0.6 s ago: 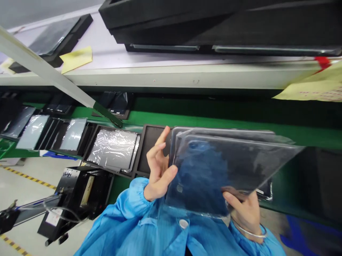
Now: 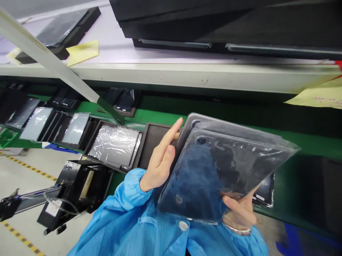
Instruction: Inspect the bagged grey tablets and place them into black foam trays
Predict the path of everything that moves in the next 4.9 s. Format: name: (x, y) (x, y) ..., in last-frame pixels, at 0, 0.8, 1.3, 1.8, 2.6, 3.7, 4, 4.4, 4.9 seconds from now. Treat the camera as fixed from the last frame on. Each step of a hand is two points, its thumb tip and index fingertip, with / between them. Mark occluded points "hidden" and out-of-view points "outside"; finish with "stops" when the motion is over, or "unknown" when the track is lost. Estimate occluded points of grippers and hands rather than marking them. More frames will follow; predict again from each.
bagged grey tablet: (216, 129) (217, 127) (220, 130) (225, 129) (214, 129) (213, 129) (213, 129) (213, 130) (215, 165)
bagged grey tablet: (219, 178) hidden hidden (226, 182) (212, 178) (210, 175) stops
left hand: (173, 146)/(178, 120) (178, 139)/(194, 126) (182, 143)/(178, 103) (180, 147)/(183, 112) (196, 156)/(177, 117) (194, 159)/(183, 144) (194, 158)/(182, 138) (192, 159)/(185, 145) (186, 174)/(175, 143)

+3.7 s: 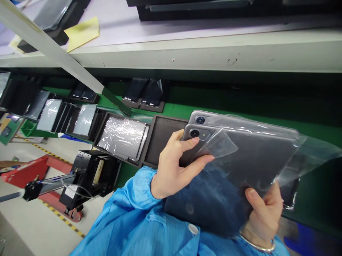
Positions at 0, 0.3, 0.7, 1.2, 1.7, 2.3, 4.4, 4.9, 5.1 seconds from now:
bagged grey tablet: (238, 124) (239, 124) (238, 125) (238, 169) (219, 181) (222, 184) (191, 196) (201, 182) (212, 177)
bagged grey tablet: (230, 179) (230, 180) (230, 182) (227, 181) (212, 189) (216, 193) (186, 207) (199, 191) (210, 187)
left hand: (213, 161)/(200, 143) (214, 160)/(199, 136) (210, 161)/(202, 144) (201, 178)/(189, 141) (185, 179)/(180, 159) (186, 180)/(181, 158) (157, 204)/(143, 175) (192, 199)/(158, 176) (236, 209)/(191, 179)
right hand: (240, 182)/(250, 171) (239, 183)/(252, 172) (239, 184)/(254, 171) (232, 187)/(239, 182) (238, 193)/(231, 178) (253, 203)/(246, 184) unknown

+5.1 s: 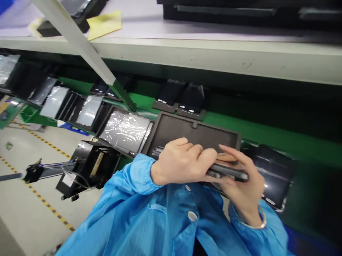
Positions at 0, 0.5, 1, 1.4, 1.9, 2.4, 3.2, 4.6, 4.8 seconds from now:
bagged grey tablet: (222, 166) (235, 176) (268, 195) (257, 175) (255, 177) (219, 168) (158, 137) (254, 167) (266, 173)
bagged grey tablet: (220, 175) (229, 188) (258, 210) (261, 188) (260, 194) (283, 137) (231, 157) (341, 204) outside
black foam tray: (192, 141) (192, 141) (192, 141) (192, 141) (192, 141) (192, 141) (192, 141) (299, 185) (317, 194)
left hand: (246, 191)/(202, 167) (183, 167)/(193, 157) (191, 163)/(195, 150) (203, 174)/(200, 159) (200, 172)/(187, 146) (202, 148)/(195, 132) (157, 129)/(153, 123) (242, 162)/(232, 157) (255, 168)/(243, 161)
right hand: (212, 171)/(223, 151) (252, 175)/(252, 169) (277, 172)/(262, 175) (242, 161)/(235, 168) (244, 159)/(236, 167) (301, 180)/(331, 153) (254, 158)/(254, 150) outside outside

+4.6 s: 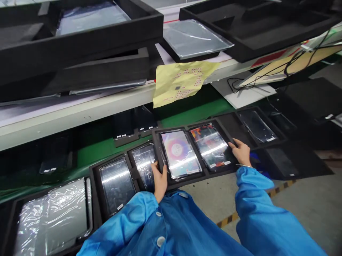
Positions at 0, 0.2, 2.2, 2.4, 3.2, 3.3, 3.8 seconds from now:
bagged grey tablet: (180, 154) (187, 152) (205, 142) stops
bagged grey tablet: (212, 146) (221, 145) (232, 137) stops
black foam tray: (196, 151) (205, 148) (219, 139) stops
black foam tray: (135, 125) (135, 125) (153, 128) (150, 134) (121, 178) (109, 184) (19, 239)
bagged grey tablet: (123, 124) (123, 124) (138, 131) (136, 138) (119, 186) (117, 187) (115, 182)
bagged grey tablet: (145, 119) (145, 119) (161, 125) (160, 131) (155, 168) (150, 171) (148, 166)
left hand: (164, 164)/(159, 163) (172, 161)/(167, 160) (135, 123)/(130, 122) unknown
right hand: (228, 138)/(230, 138) (239, 138)/(242, 138) (181, 111)/(182, 107) unknown

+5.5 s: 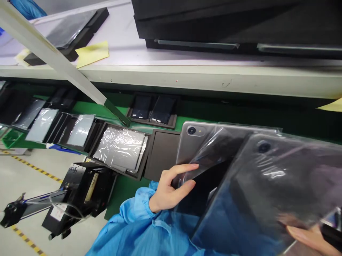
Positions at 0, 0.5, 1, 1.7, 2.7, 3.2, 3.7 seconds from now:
bagged grey tablet: (206, 167) (204, 163) (191, 147) (182, 146) (210, 176) (217, 192) (228, 190)
bagged grey tablet: hidden hidden hidden (236, 177) (214, 188) (215, 209) (228, 202)
left hand: (195, 182)/(197, 166) (192, 184)/(193, 165) (189, 172)/(181, 150) (176, 172)/(175, 154) (187, 177)/(184, 168) unknown

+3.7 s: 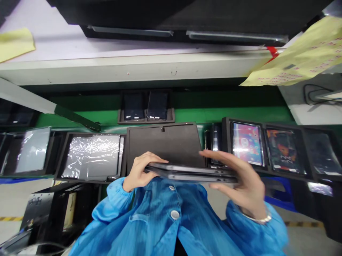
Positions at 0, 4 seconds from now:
bagged grey tablet: (190, 169) (168, 175)
bagged grey tablet: (192, 178) (180, 224)
right hand: (201, 183)/(209, 152) (182, 199)/(170, 175)

